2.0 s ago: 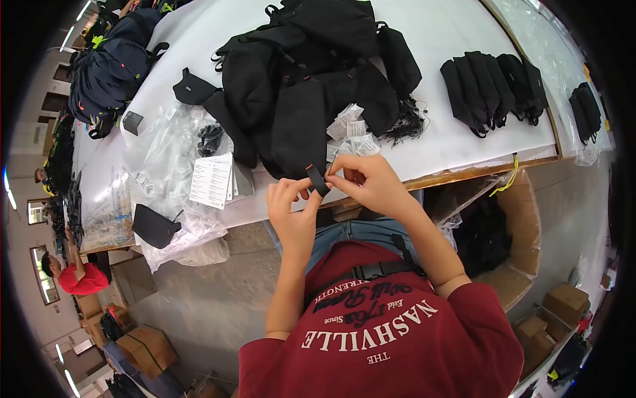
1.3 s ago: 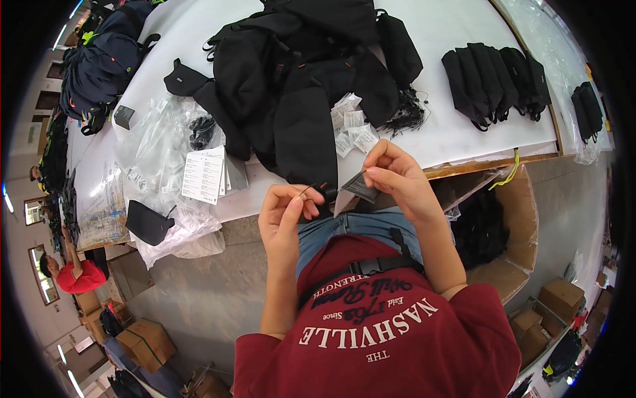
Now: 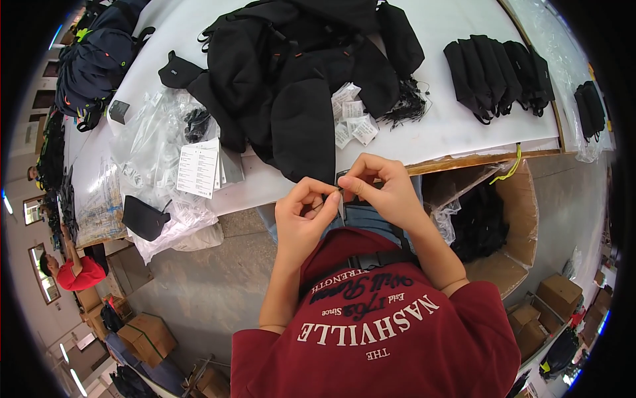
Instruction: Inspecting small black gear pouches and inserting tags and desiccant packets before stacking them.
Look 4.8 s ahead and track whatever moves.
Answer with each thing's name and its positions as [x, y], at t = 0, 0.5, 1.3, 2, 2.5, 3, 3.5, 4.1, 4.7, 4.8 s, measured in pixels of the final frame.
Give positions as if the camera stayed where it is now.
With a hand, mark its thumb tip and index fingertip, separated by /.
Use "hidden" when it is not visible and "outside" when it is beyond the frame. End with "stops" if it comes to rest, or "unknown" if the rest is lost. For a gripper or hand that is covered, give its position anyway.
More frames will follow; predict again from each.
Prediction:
black zippered pouch: [303, 130] [303, 130] [302, 129] [317, 138] [343, 177] [336, 196] [336, 204] [344, 227] [317, 216] [318, 217]
gray and white hang tag: [342, 199] [341, 199] [341, 206] [371, 205] hidden hidden hidden hidden [364, 239] [357, 242]
left hand: [336, 195]/[333, 196] [334, 194]/[331, 196] [334, 194]/[330, 197] [337, 191]/[341, 179] [319, 197]/[326, 183] [317, 207]/[328, 195] [317, 211]/[326, 197] [318, 242]/[318, 229] [305, 225]/[302, 221] [307, 225]/[307, 219]
right hand: [343, 183]/[349, 187] [344, 179]/[349, 185] [337, 186]/[346, 189] [346, 165]/[347, 161] [369, 191]/[376, 186] [362, 205]/[365, 195] [360, 207]/[363, 201] [360, 176]/[368, 177] [373, 241]/[371, 219] [367, 243]/[362, 222]

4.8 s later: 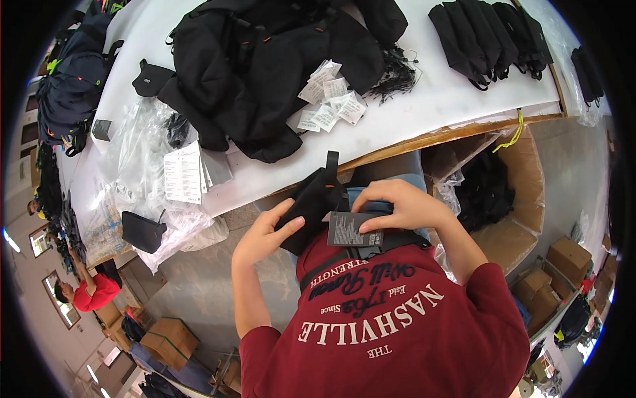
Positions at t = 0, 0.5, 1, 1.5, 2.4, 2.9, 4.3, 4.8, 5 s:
black zippered pouch: [312, 207] [322, 217] [340, 217] [324, 187] [349, 194] [346, 171] [284, 156] [276, 153] [281, 158]
gray and white hang tag: [355, 230] [403, 125] [343, 118] [392, 88] hidden hidden hidden hidden hidden
white desiccant packet: [309, 120] [309, 120] [309, 120] [309, 120] [321, 120] [339, 145] hidden hidden hidden
left hand: [302, 217]/[302, 209] [322, 246]/[316, 239] [336, 251]/[334, 238] [307, 217]/[299, 202] [342, 149]/[336, 136] [326, 141]/[321, 134] [268, 169]/[280, 148] [266, 166]/[275, 147] [281, 173]/[282, 146]
right hand: [365, 230]/[358, 208] [429, 121]/[400, 138] [351, 113]/[352, 132] [398, 91]/[395, 113] [373, 207]/[387, 194] [371, 188]/[397, 179] [330, 182]/[324, 174] [328, 172]/[328, 166] [317, 175]/[317, 169]

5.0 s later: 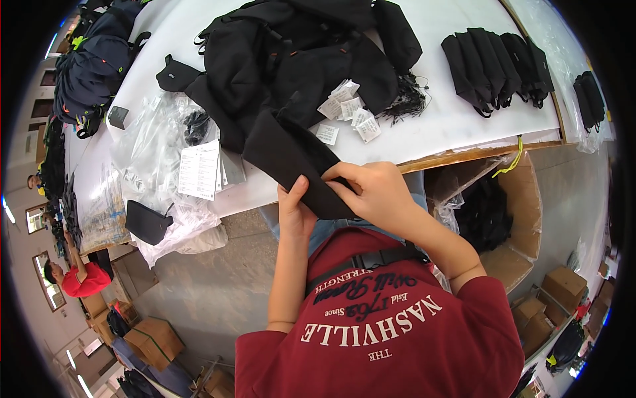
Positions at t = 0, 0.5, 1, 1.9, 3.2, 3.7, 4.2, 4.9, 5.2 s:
black zippered pouch: [298, 164] [281, 168] [297, 166] [315, 173] [272, 171] [322, 165] [336, 189] [542, 53] [504, 50]
left hand: [297, 179]/[299, 155] [276, 177]/[273, 156] [292, 173]/[288, 152] [309, 170]/[319, 150] [250, 172]/[267, 160] [276, 193]/[267, 166] [293, 209]/[284, 194] [187, 161]/[166, 153] [191, 159]/[178, 156]
right hand: [332, 183]/[332, 177] [348, 154]/[355, 153] [344, 151]/[343, 152] [339, 166]/[341, 156] [339, 232]/[335, 222] [352, 195]/[332, 159] [388, 183]/[371, 159] [542, 78]/[554, 70] [506, 73]/[512, 65]

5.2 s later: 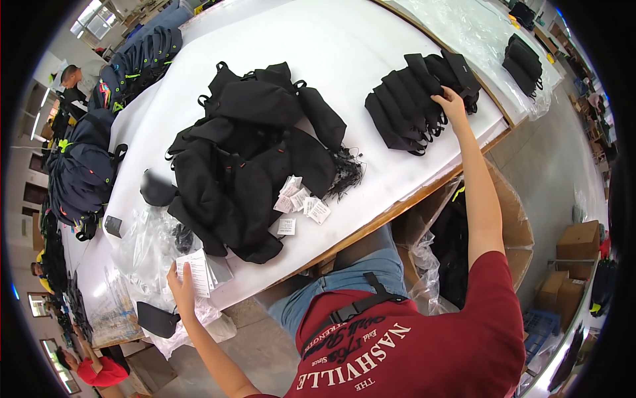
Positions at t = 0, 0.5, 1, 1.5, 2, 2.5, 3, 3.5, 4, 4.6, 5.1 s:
black zippered pouch: [423, 77] [419, 83] [418, 84] [429, 80] [431, 80] [434, 81] [425, 80] [430, 88] stops
gray and white hang tag: [194, 273] [194, 273] [194, 273] [194, 273] [194, 274] [192, 273] [187, 279] [238, 307] [264, 295] [282, 269] [302, 267]
black tag string: hidden hidden hidden hidden hidden hidden hidden [363, 162] [364, 159] [349, 169] [315, 249]
left hand: [184, 264]/[172, 261] [184, 265]/[184, 267] [184, 264]/[186, 265] [185, 264]/[185, 263] [181, 266]/[173, 260] [190, 270]/[173, 264] [180, 274]/[172, 280] [238, 298]/[230, 289] [294, 305]/[267, 278] [299, 270]/[293, 258] [313, 263]/[309, 249]
right hand: [433, 97]/[437, 85] [428, 95]/[433, 91] [436, 109]/[431, 88] [440, 94]/[438, 91] [444, 99]/[442, 82] [443, 108]/[442, 94] [430, 100]/[429, 80] [374, 172]/[374, 168] [374, 169]/[374, 164] [357, 177]/[359, 178] [329, 252]/[326, 251]

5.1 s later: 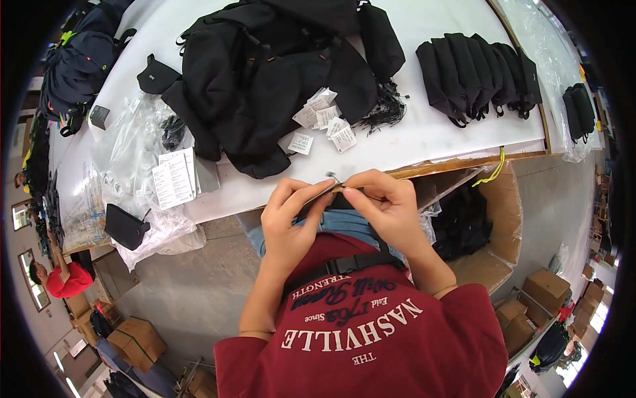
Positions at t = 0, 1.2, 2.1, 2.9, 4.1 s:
gray and white hang tag: [316, 199] [320, 233] hidden hidden [306, 234]
black tag string: [337, 181] [331, 213] hidden [279, 231] [301, 218]
black zippered pouch: hidden hidden [281, 68] [260, 195] [261, 195]
left hand: [326, 197]/[330, 179] [323, 215]/[322, 215] [284, 51]/[267, 53] [264, 237]/[253, 232] [293, 232]/[286, 227]
right hand: [353, 190]/[349, 187] [337, 218]/[338, 210] unknown

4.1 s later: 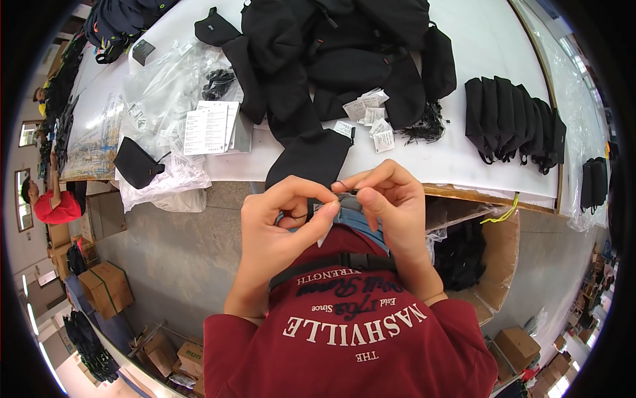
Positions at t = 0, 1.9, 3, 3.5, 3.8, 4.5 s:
gray and white hang tag: [338, 214] [340, 215] hidden hidden hidden [381, 222]
black zippered pouch: [310, 161] [312, 160] [323, 186] [340, 184] [334, 191] [326, 217]
left hand: [329, 206]/[326, 199] [337, 198]/[332, 193] [319, 175]/[326, 173] [318, 194]/[324, 186] [314, 204]/[326, 190] [309, 231]/[300, 224]

